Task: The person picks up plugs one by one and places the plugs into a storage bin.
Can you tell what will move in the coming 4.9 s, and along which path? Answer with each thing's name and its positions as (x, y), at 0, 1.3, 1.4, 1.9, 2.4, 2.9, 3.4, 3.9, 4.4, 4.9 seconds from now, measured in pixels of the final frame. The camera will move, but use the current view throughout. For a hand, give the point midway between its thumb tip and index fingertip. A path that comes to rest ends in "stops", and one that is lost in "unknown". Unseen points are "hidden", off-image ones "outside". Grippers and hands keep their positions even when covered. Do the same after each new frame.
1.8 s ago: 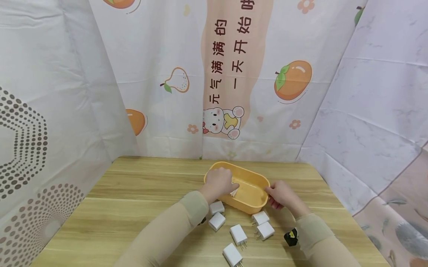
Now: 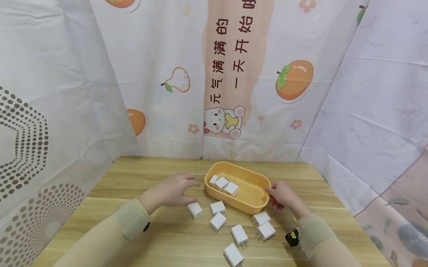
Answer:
white charger plug: (195, 210) (195, 209) (196, 210) (196, 210) (197, 210) (198, 210) (199, 207) (200, 201) (200, 193) (199, 190)
left hand: (202, 195) (200, 209) (199, 210) (199, 211) (199, 211) (201, 212) (204, 210) (205, 203) (205, 195) (205, 191)

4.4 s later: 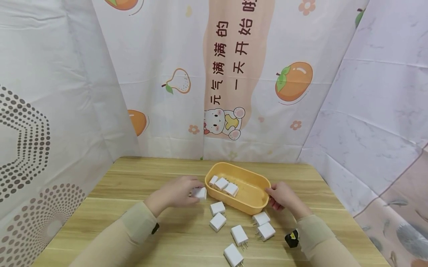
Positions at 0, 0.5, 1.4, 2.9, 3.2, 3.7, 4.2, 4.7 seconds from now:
white charger plug: (200, 193) (200, 190) (208, 177) (217, 172) (219, 172) (218, 173) stops
left hand: (205, 195) (206, 192) (213, 181) (220, 177) (221, 178) (221, 179) (220, 178) (220, 175)

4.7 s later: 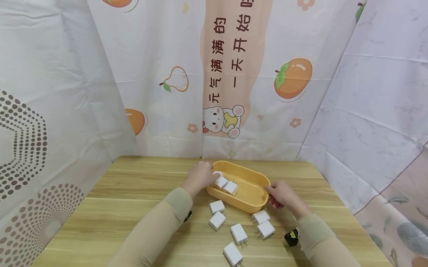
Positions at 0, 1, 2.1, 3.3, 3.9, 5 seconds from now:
left hand: (219, 173) (221, 183) (214, 193) (221, 222) stops

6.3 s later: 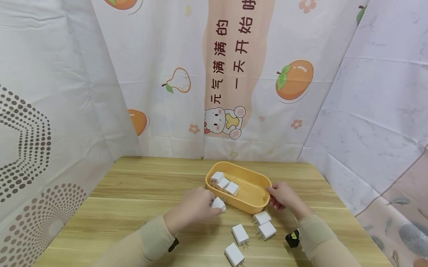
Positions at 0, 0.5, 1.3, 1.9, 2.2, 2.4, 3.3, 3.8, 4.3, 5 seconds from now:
white charger plug: (218, 204) (219, 202) (229, 186) (237, 181) (241, 182) (242, 183) (248, 186) (248, 187) (244, 198) (244, 198)
left hand: (220, 212) (220, 211) (231, 195) (238, 188) (242, 189) (244, 189) (250, 192) (250, 194) (248, 194) (245, 194)

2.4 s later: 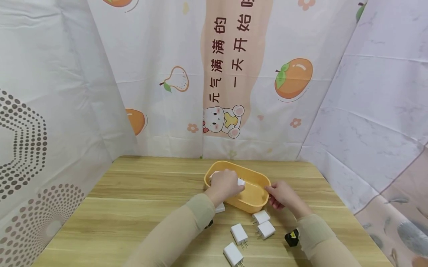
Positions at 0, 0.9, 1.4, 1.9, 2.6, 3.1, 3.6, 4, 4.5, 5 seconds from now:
white charger plug: (241, 182) (246, 185) (247, 186) (242, 197) stops
left hand: (242, 189) (249, 192) (248, 193) (247, 193) (244, 193) (245, 195) (241, 195) (236, 196) (227, 196) (225, 197)

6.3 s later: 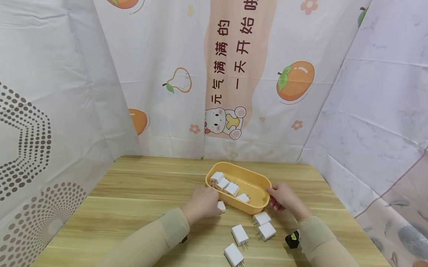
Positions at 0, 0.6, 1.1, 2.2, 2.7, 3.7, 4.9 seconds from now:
white charger plug: (221, 207) (221, 207) (221, 207) (221, 208) (221, 207) (223, 196) (229, 190)
left hand: (221, 212) (220, 211) (220, 212) (220, 212) (219, 213) (225, 202) (233, 196)

